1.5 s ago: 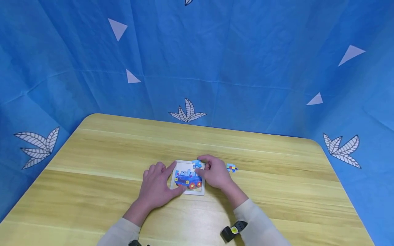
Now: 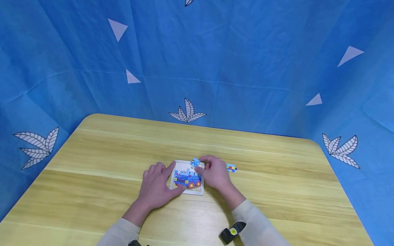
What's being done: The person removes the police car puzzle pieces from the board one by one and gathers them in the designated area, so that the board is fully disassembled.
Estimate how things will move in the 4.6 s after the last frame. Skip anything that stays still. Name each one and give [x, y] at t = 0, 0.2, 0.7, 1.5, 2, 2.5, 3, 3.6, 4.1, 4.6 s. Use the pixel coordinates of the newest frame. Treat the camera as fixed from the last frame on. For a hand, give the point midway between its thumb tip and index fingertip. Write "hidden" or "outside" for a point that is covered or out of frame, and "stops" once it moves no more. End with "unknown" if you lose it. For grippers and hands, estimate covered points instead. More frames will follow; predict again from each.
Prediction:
light blue corner puzzle piece: [195, 163] [195, 163] [200, 163] [236, 170] [244, 171] stops
right hand: [198, 163] [198, 163] [203, 165] [239, 172] [248, 171] [247, 171] [247, 170] [236, 170] [209, 171] [189, 170]

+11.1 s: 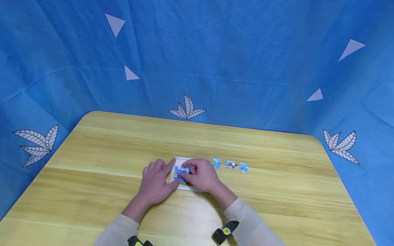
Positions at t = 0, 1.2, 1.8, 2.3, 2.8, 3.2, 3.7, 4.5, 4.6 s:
blue puzzle piece with car hood and eye: [182, 170] [212, 176] [218, 176] stops
right hand: [183, 170] [215, 176] [220, 175] [221, 174] [207, 175] [192, 174] stops

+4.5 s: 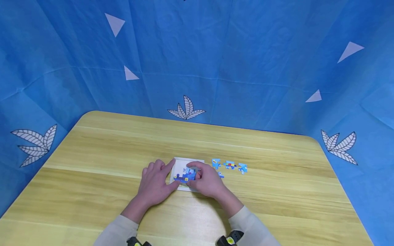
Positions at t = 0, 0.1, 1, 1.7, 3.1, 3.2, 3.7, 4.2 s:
blue puzzle piece with eye and headlight: [188, 172] [188, 172] [187, 172] [185, 173] [184, 175] [185, 174] [192, 176] [214, 178]
right hand: [189, 175] [189, 174] [190, 174] [188, 175] [189, 175] [189, 175] [198, 177] [217, 179]

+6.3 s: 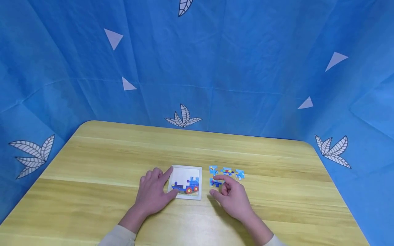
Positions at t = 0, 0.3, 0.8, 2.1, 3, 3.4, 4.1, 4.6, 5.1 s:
blue puzzle piece with car rear: [194, 182] [194, 182] [194, 182] [194, 182] [193, 181] [194, 184] [193, 184] [201, 191] [219, 199]
right hand: [213, 184] [201, 184] [196, 182] [197, 185] [197, 184] [199, 186] [196, 186] [205, 193] [224, 201]

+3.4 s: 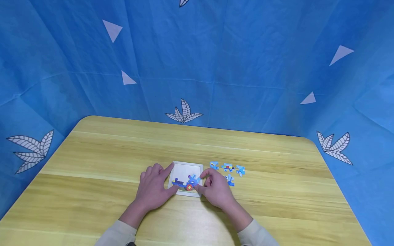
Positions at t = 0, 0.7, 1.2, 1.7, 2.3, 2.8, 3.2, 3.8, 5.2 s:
blue puzzle piece with car rear: [195, 180] [194, 181] [202, 187] [220, 196] [244, 190] [242, 184] stops
right hand: [199, 182] [197, 183] [206, 189] [224, 197] [247, 191] [246, 185] [245, 185] [206, 181] [180, 183]

